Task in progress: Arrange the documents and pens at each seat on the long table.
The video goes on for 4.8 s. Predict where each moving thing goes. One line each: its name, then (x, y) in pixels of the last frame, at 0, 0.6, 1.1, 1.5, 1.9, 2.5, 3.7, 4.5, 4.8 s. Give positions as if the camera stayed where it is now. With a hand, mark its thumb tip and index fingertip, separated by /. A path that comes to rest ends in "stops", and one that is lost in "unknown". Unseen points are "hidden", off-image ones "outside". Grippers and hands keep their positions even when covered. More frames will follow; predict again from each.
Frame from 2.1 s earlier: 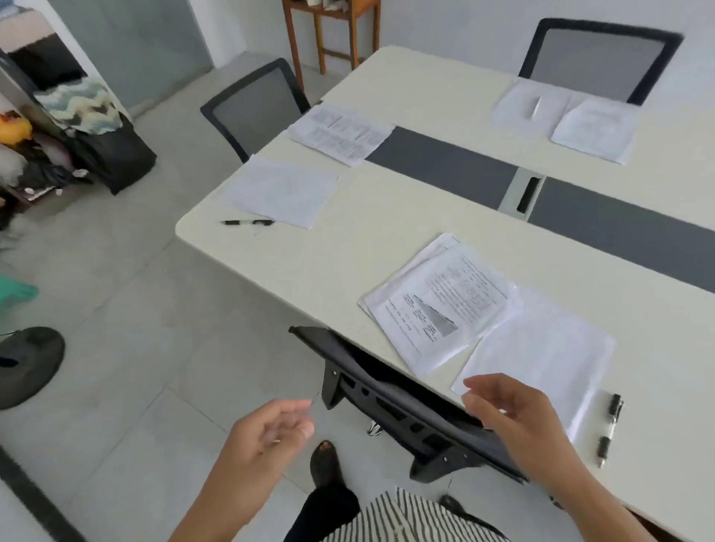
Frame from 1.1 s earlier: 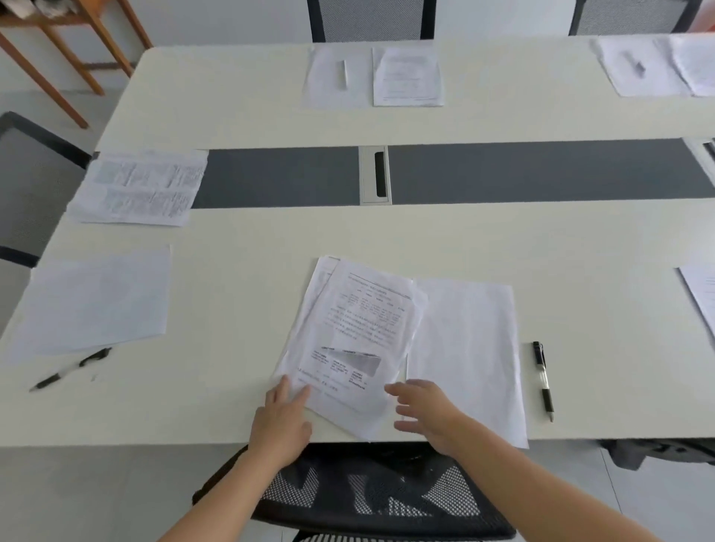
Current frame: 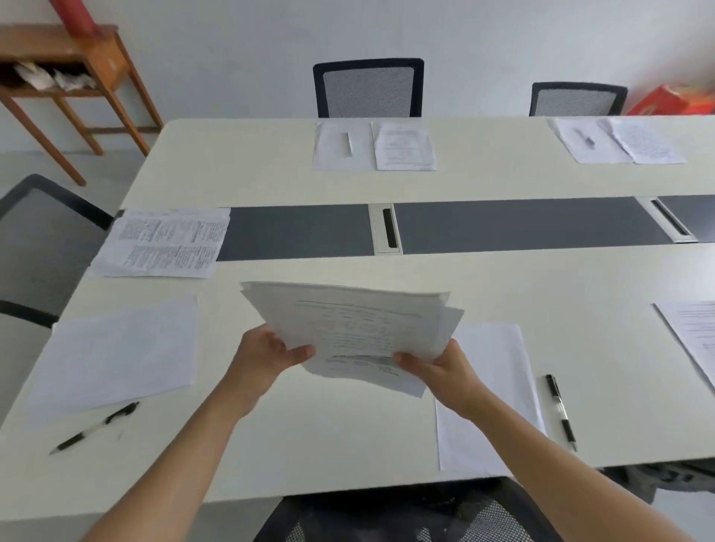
printed paper stack with chart: (355, 333) (365, 386) (372, 396) (366, 389) stops
blank white paper: (489, 393) (489, 393) (486, 390) (475, 390) (474, 389) (465, 377) stops
black pen: (561, 411) (561, 411) (561, 411) (561, 411) (561, 411) (531, 381) (465, 389) stops
left hand: (315, 354)/(310, 328) (313, 377)/(311, 369) (351, 457)/(344, 409) (354, 456)/(344, 409) (353, 457)/(344, 409) (352, 457)/(344, 409) (332, 486)/(331, 471) outside outside
right hand: (395, 352)/(393, 344) (395, 371)/(393, 373) (458, 417)/(470, 381) (453, 432)/(460, 388) (454, 426)/(461, 385) (528, 395)/(532, 387) (453, 479)/(448, 464) outside outside

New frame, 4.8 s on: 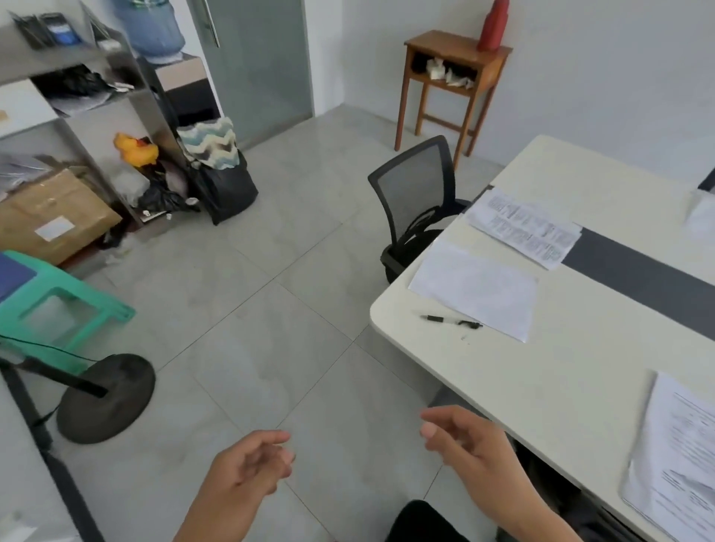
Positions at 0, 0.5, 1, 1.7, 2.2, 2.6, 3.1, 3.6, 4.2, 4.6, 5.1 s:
two-column printed paper stack: (523, 228) (523, 228) (523, 228) (523, 228) (523, 228) (514, 233) (511, 223) (559, 187) (525, 199) (537, 205) (536, 209)
left hand: (292, 459)/(295, 445) (296, 259)/(300, 260) (302, 181)/(305, 183) (424, 153)/(428, 157) (490, 178)/(496, 180) (498, 204)/(512, 195) (492, 194)/(496, 196) (507, 158)/(525, 153) (519, 172)/(526, 172) (509, 183)/(517, 187) (505, 172)/(507, 175)
right hand: (424, 431)/(420, 422) (388, 269)/(385, 265) (374, 211)/(372, 207) (446, 201)/(447, 200) (481, 194)/(483, 193) (472, 204)/(474, 203) (483, 216)/(482, 220) (544, 180)/(557, 185) (523, 198)/(531, 193) (515, 203)/(527, 199) (528, 216)/(528, 222)

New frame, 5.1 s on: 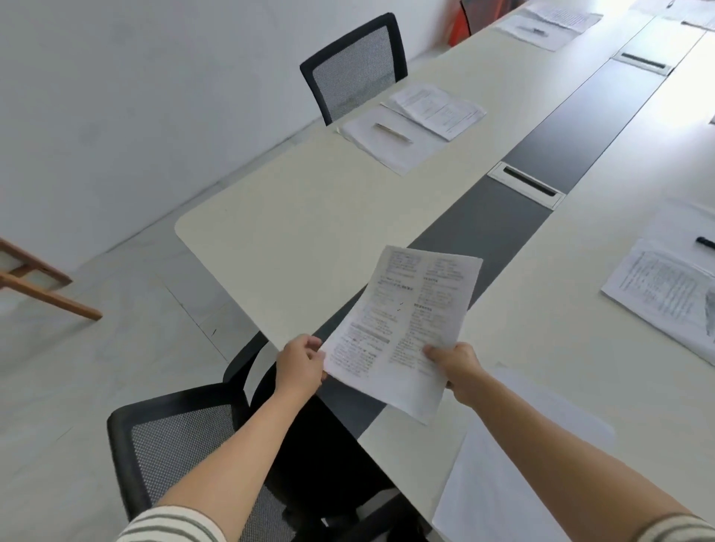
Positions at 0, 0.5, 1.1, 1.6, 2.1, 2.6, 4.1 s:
two-column printed paper stack: (404, 329) (374, 322) (365, 303) stops
blank white paper: (520, 464) (520, 464) (520, 464) (520, 464) (470, 397) (450, 380) (442, 377)
black pen: (622, 538) (622, 538) (622, 538) (622, 538) (622, 538) (628, 532) (438, 381)
left hand: (318, 350)/(322, 346) (342, 370)/(332, 342) (331, 357)/(322, 320) (390, 404)/(391, 368) (405, 441)/(414, 409) (407, 425)/(414, 396) (368, 382)/(367, 349)
right hand: (424, 349)/(424, 348) (403, 348)/(416, 357) (387, 336)/(394, 310) (491, 451)/(512, 418) (438, 432)/(467, 401) (599, 531)/(621, 520) (422, 406)/(439, 365)

